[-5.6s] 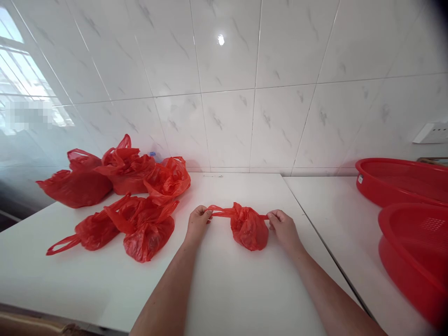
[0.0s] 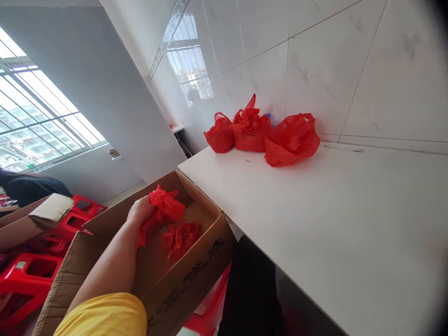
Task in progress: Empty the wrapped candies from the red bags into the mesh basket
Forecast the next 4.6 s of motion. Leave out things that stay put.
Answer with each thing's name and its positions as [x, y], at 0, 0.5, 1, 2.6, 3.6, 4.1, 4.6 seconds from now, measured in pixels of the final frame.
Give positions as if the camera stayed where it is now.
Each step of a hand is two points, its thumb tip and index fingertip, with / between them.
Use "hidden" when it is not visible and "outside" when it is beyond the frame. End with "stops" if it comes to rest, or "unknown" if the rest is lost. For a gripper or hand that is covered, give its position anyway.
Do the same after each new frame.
open red bag of spare bags: [292, 141] [292, 141] [292, 141] [310, 135] [313, 149] [306, 144] [306, 144]
thin red plastic bag: hidden hidden hidden hidden outside outside [426, 214]

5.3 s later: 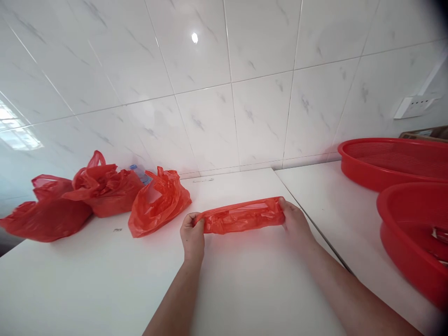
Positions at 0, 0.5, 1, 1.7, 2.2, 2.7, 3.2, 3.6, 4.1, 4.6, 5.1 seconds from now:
thin red plastic bag: [240, 217] [239, 211] [257, 215] [238, 214] [253, 229] [241, 215] [251, 218] [249, 223] [247, 228] [255, 239] [248, 227]
left hand: [204, 219]/[203, 217] [198, 217]/[201, 213] [250, 247]/[251, 244] [202, 221]/[197, 216] [238, 233]/[235, 212] [223, 223]/[222, 220] [209, 214]/[208, 211] unknown
right hand: [280, 197]/[275, 206] [290, 195]/[284, 202] [257, 215]/[254, 218] [279, 212]/[277, 208] [275, 207]/[270, 208] [265, 233]/[261, 223] [263, 218]/[264, 214] unknown

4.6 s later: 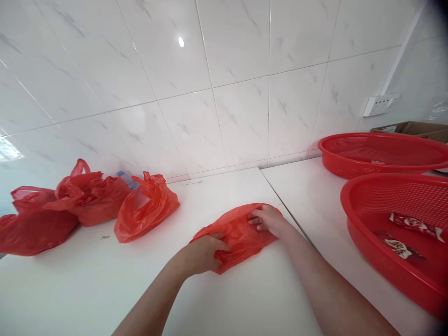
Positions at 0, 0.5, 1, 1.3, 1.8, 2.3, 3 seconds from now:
thin red plastic bag: [237, 235] [231, 225] [230, 225] [229, 227] [225, 227] stops
red mesh basket: [400, 233] [400, 233] [400, 233] [400, 233] [400, 233] [400, 233] outside
left hand: [217, 262]/[229, 255] [231, 235]/[226, 212] [199, 224]/[194, 212] [195, 220]/[202, 219] [195, 222]/[197, 220] [196, 222]/[197, 215] [197, 223]/[198, 217]
right hand: [250, 212]/[251, 215] [237, 230]/[240, 217] [246, 206]/[246, 207] [243, 209]/[245, 216] [230, 229]/[230, 219] [309, 241]/[302, 219] outside/[395, 315]

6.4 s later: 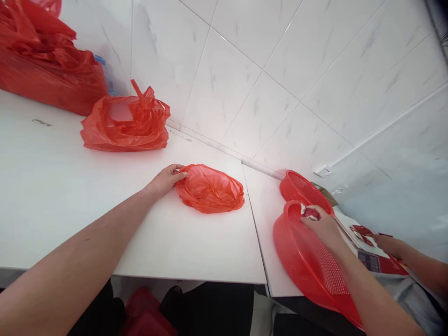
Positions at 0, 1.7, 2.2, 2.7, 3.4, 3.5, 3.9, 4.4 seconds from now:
red and white wrapped candy: [311, 214] [220, 192] stops
dark red and cream wrapped candy: [305, 211] [200, 189] stops
left hand: [189, 173]/[188, 171] [188, 174]/[187, 172] [188, 174]/[187, 172] [188, 174]/[187, 172] [188, 174]/[187, 173] [188, 174]/[188, 172] [189, 173]/[189, 172] [199, 180]/[196, 169]

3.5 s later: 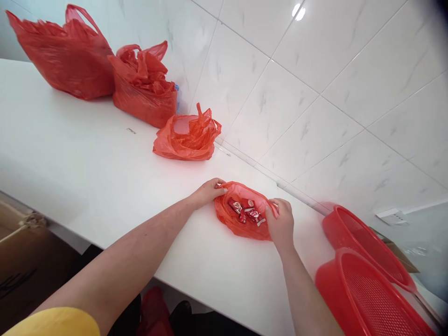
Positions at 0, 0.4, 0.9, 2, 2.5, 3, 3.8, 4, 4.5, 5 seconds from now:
thin red plastic bag: [245, 212] [246, 212] [246, 210] [270, 203] [261, 195] [260, 199] [258, 200] [257, 207] [255, 204] [251, 209]
left hand: [230, 190]/[228, 187] [231, 189]/[229, 187] [241, 199]/[237, 186] [262, 157]/[259, 161] [248, 150]/[241, 138] [252, 201]/[244, 182] [242, 185]/[242, 181] [242, 191]/[240, 186] [237, 186]/[235, 181] [237, 189]/[235, 188]
right hand: [267, 207]/[268, 202] [273, 220]/[273, 220] [281, 205]/[273, 211] [305, 212]/[297, 208] [304, 213]/[302, 202] [282, 214]/[275, 200] [289, 211]/[276, 201] [282, 208]/[276, 206] [291, 212]/[285, 203] [286, 208]/[285, 213]

